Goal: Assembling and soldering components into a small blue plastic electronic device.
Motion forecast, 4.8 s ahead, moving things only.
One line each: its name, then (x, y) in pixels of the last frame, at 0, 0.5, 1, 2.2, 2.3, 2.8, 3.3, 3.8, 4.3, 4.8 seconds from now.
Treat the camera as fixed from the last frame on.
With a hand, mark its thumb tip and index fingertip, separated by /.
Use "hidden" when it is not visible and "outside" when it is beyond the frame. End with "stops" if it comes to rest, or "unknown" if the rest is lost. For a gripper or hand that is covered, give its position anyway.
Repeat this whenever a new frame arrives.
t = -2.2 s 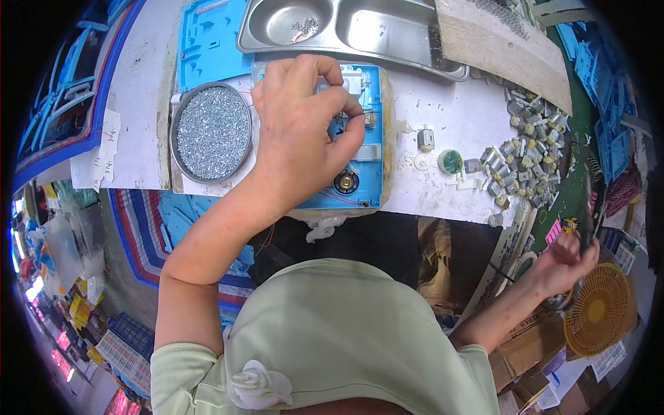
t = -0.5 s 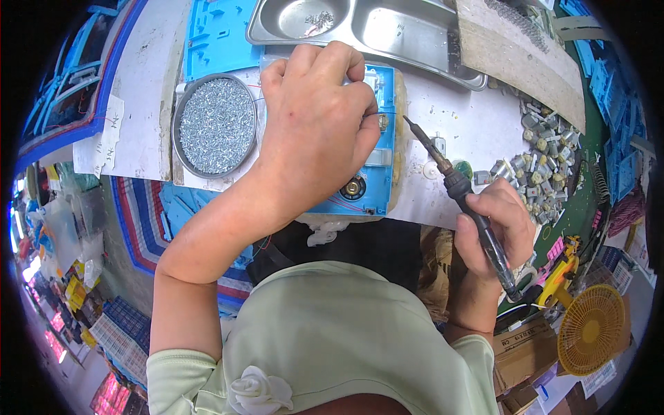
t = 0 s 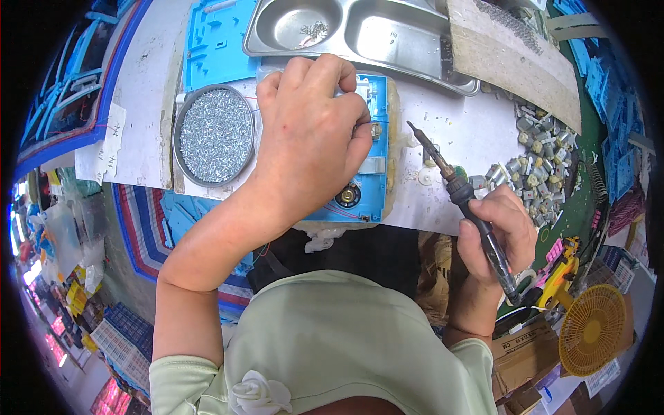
black soldering iron: (468, 205) (469, 205) (455, 209) (445, 212) (446, 212) (449, 211) (467, 202) (389, 96) (364, 92) (375, 97)
bundle of thin red and blue wires: hidden hidden hidden hidden hidden hidden (298, 114) (324, 109) stops
left hand: (360, 129)/(355, 122) (353, 125)/(357, 120) (358, 140)/(362, 134) (355, 140)/(359, 135) (355, 140)/(359, 135) (356, 141)/(360, 134) (274, 134)/(283, 117) (322, 114)/(320, 106) (325, 116)/(320, 109) (319, 117)/(316, 111)
right hand: (458, 215)/(477, 200) (458, 214)/(479, 198) (444, 221)/(462, 204) (436, 219)/(450, 208) (435, 218)/(449, 208) (439, 219)/(454, 208) (455, 211)/(474, 198) (353, 119)/(368, 54) (334, 111)/(337, 55) (340, 113)/(347, 60)

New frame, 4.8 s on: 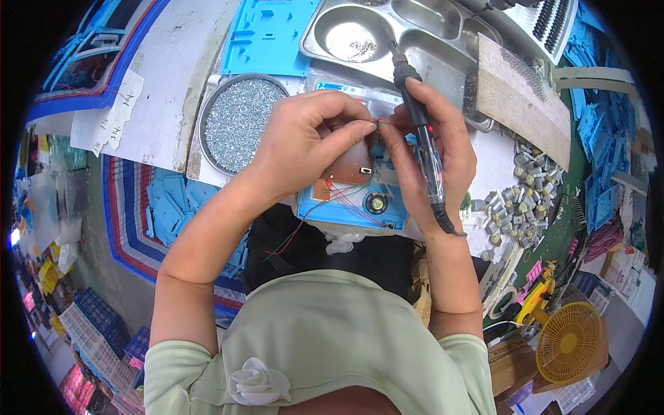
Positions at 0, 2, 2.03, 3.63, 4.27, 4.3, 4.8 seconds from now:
black soldering iron: (420, 122) (443, 199) (443, 199) (445, 199) (477, 209) (476, 208) (430, 156)
bundle of thin red and blue wires: (375, 122) (365, 126) (364, 126) (366, 124) (354, 123) stops
left hand: (364, 129)/(361, 122) (364, 127)/(354, 125) (364, 127)/(355, 124) (364, 125)/(356, 121) (370, 170)/(379, 163) (371, 179)/(384, 174) (381, 167)/(381, 159)
right hand: (384, 129)/(406, 86) (428, 201)/(441, 190) (428, 201)/(441, 190) (427, 199)/(441, 187) (458, 210)/(479, 201) (458, 209)/(480, 199) (397, 165)/(418, 128)

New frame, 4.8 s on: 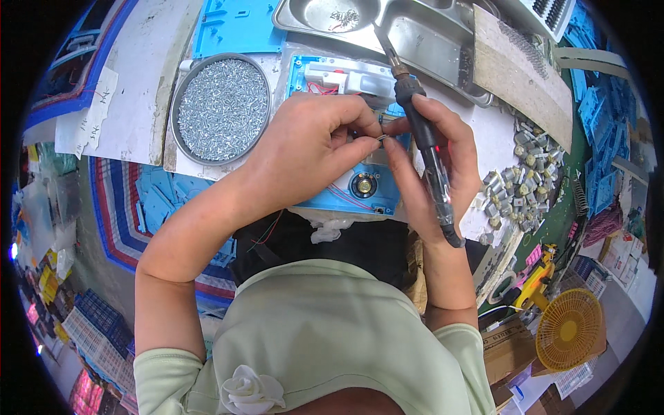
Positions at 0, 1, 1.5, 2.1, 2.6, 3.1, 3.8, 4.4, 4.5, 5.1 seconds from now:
black soldering iron: (423, 133) (452, 219) (437, 212) (448, 213) (445, 214) (439, 215) (477, 232) (552, 282) (536, 277) (455, 231)
left hand: (368, 145)/(368, 136) (351, 167)/(356, 159) (354, 168)/(354, 159) (351, 169)/(356, 160) (353, 168)/(352, 161) (353, 170)/(350, 164) (353, 169)/(350, 164) (342, 168)/(355, 161) (346, 168)/(356, 163) (350, 172)/(354, 165)
right hand: (386, 143)/(410, 101) (446, 230)/(456, 211) (436, 226)/(442, 206) (452, 221)/(464, 201) (447, 224)/(458, 203) (438, 224)/(447, 202) (475, 241)/(489, 219) (555, 284)/(558, 278) (536, 275)/(541, 265) (428, 233)/(445, 220)

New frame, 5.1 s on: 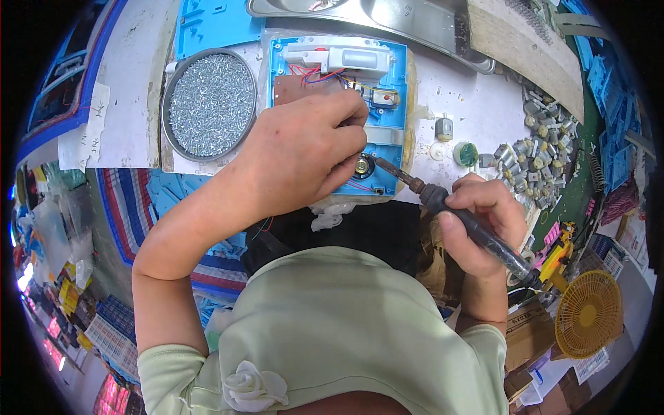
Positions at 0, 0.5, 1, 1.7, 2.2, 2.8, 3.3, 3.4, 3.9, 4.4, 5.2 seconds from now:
black soldering iron: (452, 212) (450, 207) (514, 221) (596, 215) (597, 175) stops
bundle of thin red and blue wires: (323, 76) (323, 76) (323, 76) (323, 76) (323, 76) (323, 76) (327, 77) (327, 77) (331, 78) (341, 74) hidden
left hand: (346, 154)/(349, 146) (349, 154)/(350, 147) (347, 154)/(350, 146) (337, 151)/(342, 142) (313, 139)/(333, 130) (334, 159)/(355, 136) (356, 145)/(376, 105) (355, 142)/(375, 102) (321, 88)/(313, 75) (318, 84)/(312, 72) (345, 135)/(371, 93)
right hand: (434, 213)/(452, 199) (433, 206)/(448, 193) (510, 223)/(523, 212) (600, 214)/(601, 215) (364, 181)/(382, 170) (398, 109)/(420, 109) (401, 100)/(421, 111) (400, 101)/(420, 103) (398, 103)/(414, 109) (384, 108)/(411, 100) (558, 56)/(561, 60)

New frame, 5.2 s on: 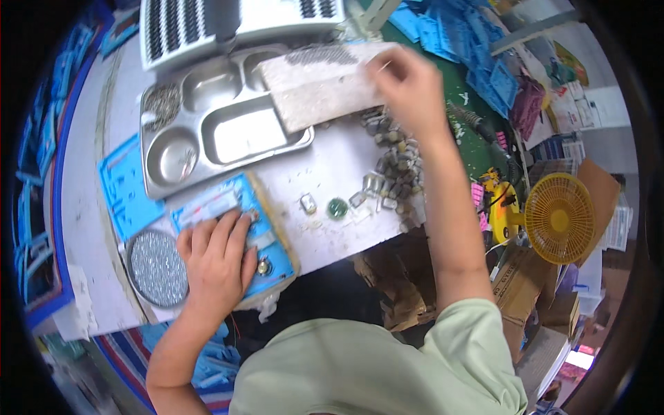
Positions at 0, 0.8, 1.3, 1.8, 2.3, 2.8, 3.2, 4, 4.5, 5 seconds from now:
blue plastic back cover: hidden hidden (235, 226) (233, 241) (240, 240) stops
left hand: (248, 251)/(244, 217) (197, 235)/(177, 201) (207, 260)/(193, 234) (216, 272)/(187, 240) (193, 279)/(181, 260) (166, 269)/(161, 269) (153, 263)/(149, 261) (192, 265)/(188, 264) (176, 271)/(171, 269) (174, 280)/(171, 279)

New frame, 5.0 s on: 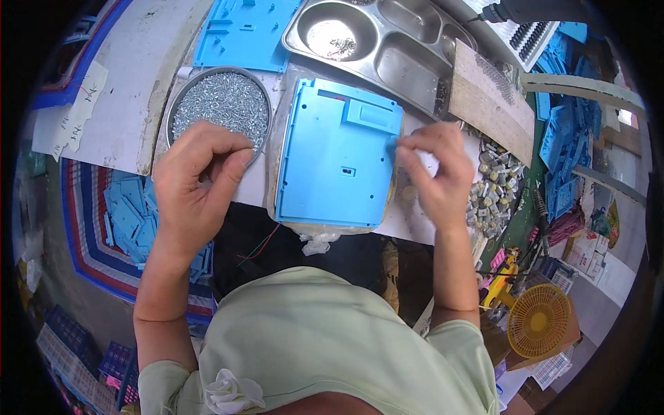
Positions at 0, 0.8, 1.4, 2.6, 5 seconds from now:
gray electric screwdriver: (534, 9) (534, 9) (534, 9) (534, 9) (503, 252)
left hand: (245, 150)/(245, 146) (299, 111)/(301, 103) (297, 109)/(303, 99) (318, 255)/(313, 245) (325, 211)/(325, 195)
right hand: (402, 149)/(403, 139) (383, 172)/(389, 156) (395, 177)/(401, 163) (332, 239)/(333, 215) (475, 314)/(479, 225)

